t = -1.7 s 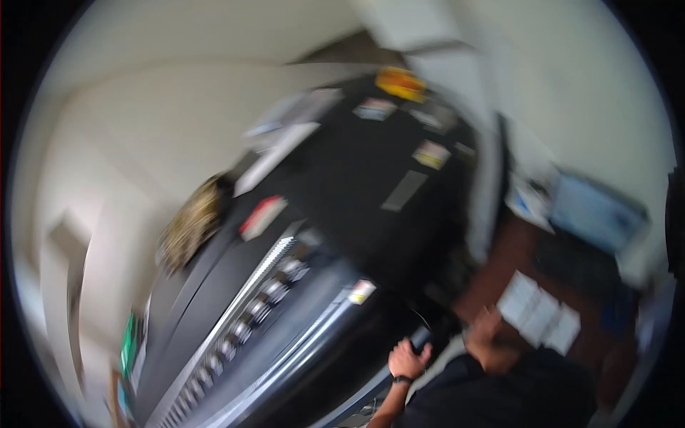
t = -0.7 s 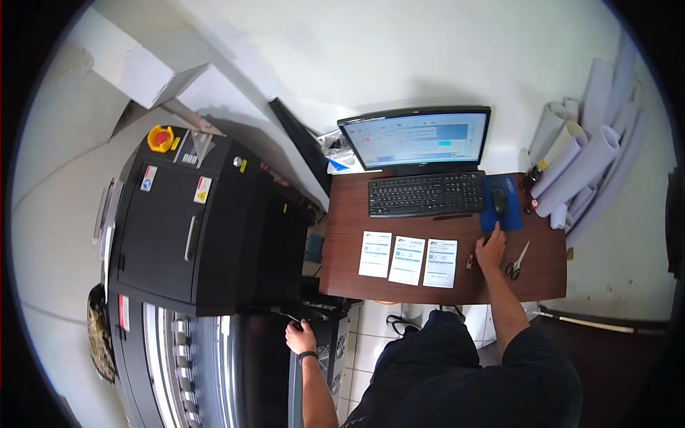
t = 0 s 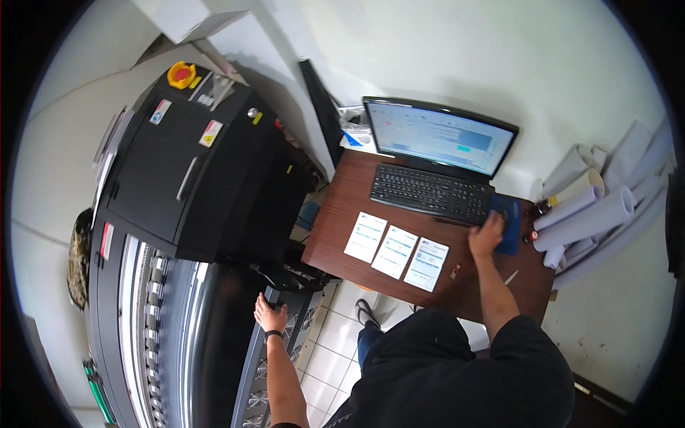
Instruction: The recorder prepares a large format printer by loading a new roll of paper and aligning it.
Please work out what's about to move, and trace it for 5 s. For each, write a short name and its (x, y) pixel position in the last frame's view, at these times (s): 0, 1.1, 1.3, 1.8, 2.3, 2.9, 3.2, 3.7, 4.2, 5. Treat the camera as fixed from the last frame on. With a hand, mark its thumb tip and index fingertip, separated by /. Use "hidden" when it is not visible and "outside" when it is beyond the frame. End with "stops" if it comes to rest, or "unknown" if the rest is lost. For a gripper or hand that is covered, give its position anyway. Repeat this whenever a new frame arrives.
left hand: (285, 308)/(258, 293) (282, 375)/(293, 352) (285, 404)/(293, 399) outside outside outside outside outside outside unknown
right hand: (475, 227)/(492, 211) (298, 406)/(281, 398) outside outside outside outside outside unknown

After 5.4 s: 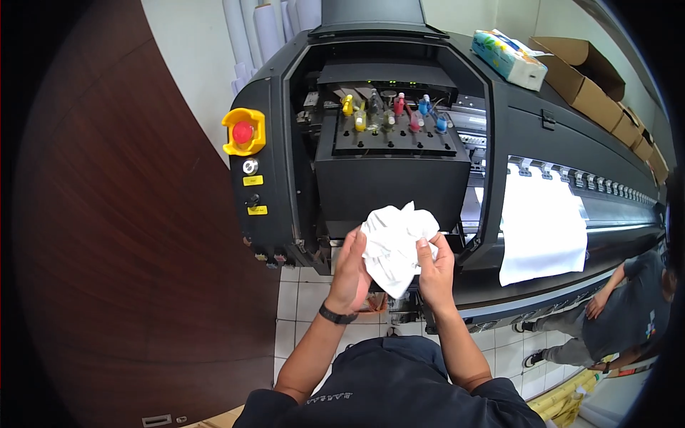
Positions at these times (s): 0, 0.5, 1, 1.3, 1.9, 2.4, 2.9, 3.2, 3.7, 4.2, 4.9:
white tissue: (397, 247) (404, 255) (413, 258) (417, 261) (406, 260) (365, 242) (390, 282) (395, 286) (400, 254) (402, 264) (407, 288)
left hand: (367, 236)/(370, 226) (386, 258)/(388, 239) (387, 258)/(394, 249) (385, 248)/(381, 242) (365, 235)/(373, 229) (370, 238)/(370, 236) (394, 248)/(404, 247) (389, 248)/(405, 250) (379, 259)/(380, 249) (376, 271)/(379, 248) (354, 287)/(366, 279)
right hand: (419, 240)/(413, 235) (442, 246)/(446, 232) (442, 240)/(434, 243) (450, 238)/(438, 244) (443, 245)/(438, 248) (436, 309)/(431, 301) (405, 272)/(421, 221) (407, 272)/(411, 243) (421, 270)/(427, 258) (433, 263)/(431, 255) (465, 283)/(447, 293)

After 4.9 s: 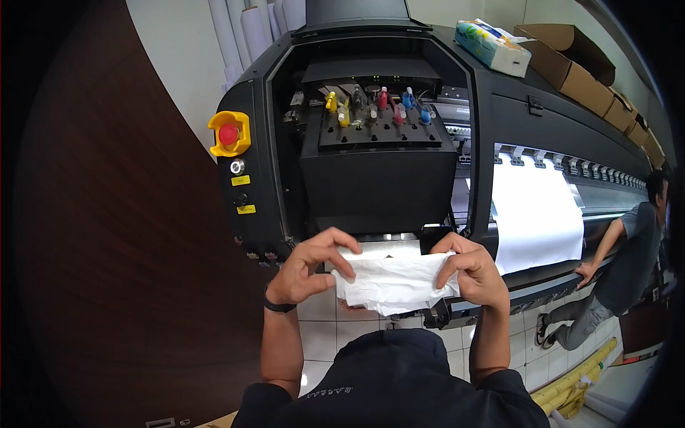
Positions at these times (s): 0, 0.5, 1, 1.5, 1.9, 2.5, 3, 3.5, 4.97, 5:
white tissue: (396, 281) (387, 254) (406, 270) (392, 286) (401, 278) (387, 269) (388, 264) (408, 274) (441, 296) (442, 296)
left hand: (342, 281)/(352, 273) (379, 258)/(379, 256) (389, 261)/(392, 248) (375, 269)/(378, 252) (379, 268)/(384, 237) (382, 250)/(382, 244) (377, 246)/(378, 230) (401, 272)/(403, 259) (277, 260)/(258, 239) (276, 258)/(258, 241)
right hand: (456, 275)/(437, 285) (461, 247)/(457, 239) (410, 267)/(407, 247) (448, 262)/(450, 246) (405, 278)/(407, 264) (398, 279)/(400, 272) (401, 275)/(404, 266) (414, 271)/(423, 262) (444, 296)/(447, 297) (444, 295)/(447, 295)

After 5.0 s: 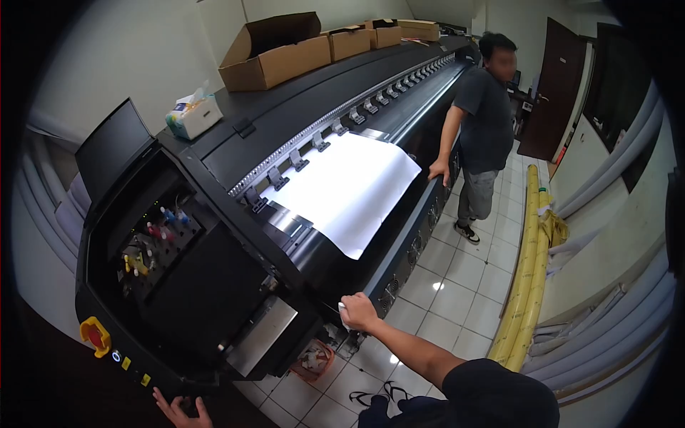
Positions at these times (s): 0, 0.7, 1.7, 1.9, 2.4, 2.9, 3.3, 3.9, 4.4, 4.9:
white tissue: (342, 311) (352, 311) (348, 299) (348, 299) (349, 296) stops
left hand: (197, 398)/(177, 396) (192, 395)/(187, 395) (163, 383)/(155, 377) stops
right hand: (343, 309)/(346, 307) (351, 303)/(353, 302) (342, 290)/(348, 285) (342, 291)/(348, 286) (343, 287)/(350, 284) (346, 287)/(351, 284) stops

